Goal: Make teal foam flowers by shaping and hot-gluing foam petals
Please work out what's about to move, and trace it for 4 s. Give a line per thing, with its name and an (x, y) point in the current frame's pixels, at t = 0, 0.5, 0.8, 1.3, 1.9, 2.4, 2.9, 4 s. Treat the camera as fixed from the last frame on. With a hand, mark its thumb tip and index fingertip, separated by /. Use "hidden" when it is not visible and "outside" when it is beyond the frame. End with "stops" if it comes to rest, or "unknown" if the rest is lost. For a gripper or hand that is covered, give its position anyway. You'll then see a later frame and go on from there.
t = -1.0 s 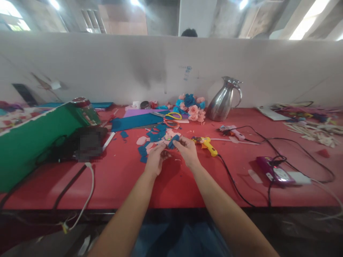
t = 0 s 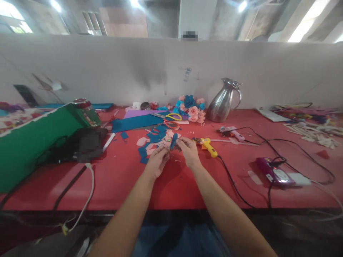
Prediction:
right hand: (177, 142)/(175, 144) (172, 146)/(169, 146) (171, 146)/(170, 146) (171, 146)/(170, 146) (172, 146)/(170, 146) (171, 146)/(171, 146) (171, 146)/(171, 146) (172, 143)/(173, 142)

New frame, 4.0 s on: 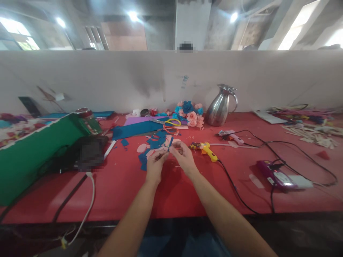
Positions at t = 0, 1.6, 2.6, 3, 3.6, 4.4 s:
rolled teal foam petal: (170, 143) (160, 145) (130, 146) (147, 153) (155, 152) (154, 153)
flat teal foam petal: hidden hidden (147, 166) (165, 151) stops
left hand: (170, 154)/(168, 153) (161, 151)/(160, 150) (135, 153)/(134, 155) (152, 153)/(152, 154) (166, 155)/(166, 156) (166, 154)/(164, 155)
right hand: (173, 149)/(173, 148) (176, 148)/(175, 149) (156, 169)/(154, 170) (169, 156)/(170, 154) (168, 157)/(169, 155) (169, 156)/(168, 157)

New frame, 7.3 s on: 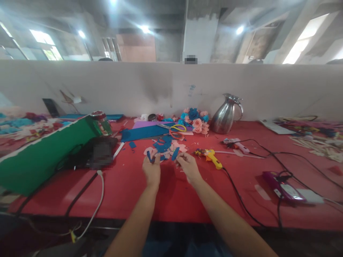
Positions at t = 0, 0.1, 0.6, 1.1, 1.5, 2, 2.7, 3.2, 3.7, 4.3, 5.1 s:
rolled teal foam petal: (149, 156) (155, 156) (153, 156) (154, 156) (154, 156) (154, 156) (156, 157) stops
flat teal foam petal: (175, 153) (175, 153) (173, 154) (174, 155) (174, 156) (173, 155) (172, 156) (168, 157) (175, 156) (176, 158) (173, 157)
left hand: (161, 154)/(158, 151) (167, 154)/(168, 157) (171, 157)/(169, 159) (173, 158)/(171, 159) (171, 159)/(170, 158) (171, 159)/(170, 157) (173, 158)/(170, 160) (169, 157)/(167, 160) (174, 159)/(173, 162) (174, 158)/(173, 161) (173, 158)/(173, 159)

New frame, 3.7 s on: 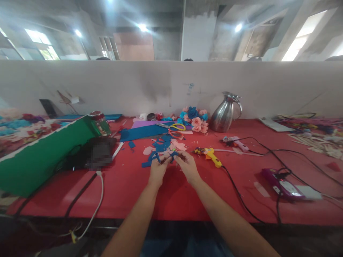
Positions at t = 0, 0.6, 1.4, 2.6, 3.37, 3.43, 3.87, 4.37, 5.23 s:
rolled teal foam petal: (157, 157) (156, 157) (156, 156) (163, 161) (162, 160) (162, 160) (162, 160) (154, 158) (161, 158)
left hand: (174, 158)/(173, 161) (173, 157)/(173, 160) (173, 157)/(172, 158) (171, 160)/(172, 160) (171, 159)/(173, 159) (171, 159)/(173, 160) (170, 159)/(172, 160) (162, 154)/(163, 153) (179, 161)/(177, 162)
right hand: (175, 157)/(175, 157) (176, 157)/(176, 159) (175, 158)/(177, 154) (175, 160)/(175, 162) (175, 159)/(175, 162) (175, 160)/(175, 162) (176, 161)/(175, 162) (178, 156)/(180, 157) (180, 162)/(181, 162)

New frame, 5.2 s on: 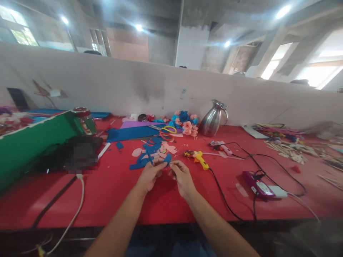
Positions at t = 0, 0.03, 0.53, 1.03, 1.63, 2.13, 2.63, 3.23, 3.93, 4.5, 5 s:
rolled teal foam petal: (152, 161) (152, 161) (157, 157) (165, 164) (161, 159) (163, 160) (165, 160) (168, 163) (169, 164) (167, 163) (165, 165)
flat teal foam petal: (167, 159) (167, 159) (172, 165) (171, 171) (169, 170) (170, 170) (170, 171) (171, 171) (171, 171) (171, 170) (171, 166)
yellow hot glue gun: (199, 158) (199, 158) (200, 156) (196, 155) (198, 152) (190, 166) (189, 166) (190, 164) (191, 163) (194, 154) (195, 155)
right hand: (171, 164)/(171, 165) (171, 164)/(171, 165) (195, 160)/(196, 158) (197, 157)/(198, 159) (191, 158)/(193, 156) (188, 168)/(196, 179) (187, 169)/(198, 178) (188, 168)/(198, 176) (188, 166)/(199, 175) (190, 151)/(190, 160) (173, 166)/(170, 163)

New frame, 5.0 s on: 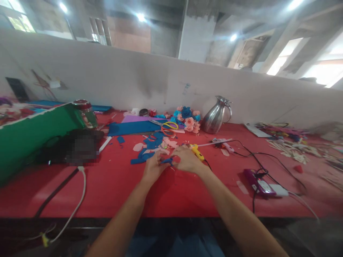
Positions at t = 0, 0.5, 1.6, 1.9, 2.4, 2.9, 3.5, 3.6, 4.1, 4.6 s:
rolled teal foam petal: (166, 161) hidden (163, 148) (167, 148) (170, 153) stops
flat teal foam petal: (173, 161) (180, 133) (177, 148) (174, 149) (173, 150) (173, 150) (172, 150) stops
right hand: (174, 162)/(171, 159) (183, 134)/(180, 132) (179, 148)/(178, 147) (176, 150)/(174, 149) (175, 151)/(173, 151) (174, 151)/(173, 151) (173, 152)/(172, 151) (173, 152)/(172, 151) (173, 152)/(172, 151) (171, 157)/(169, 155)

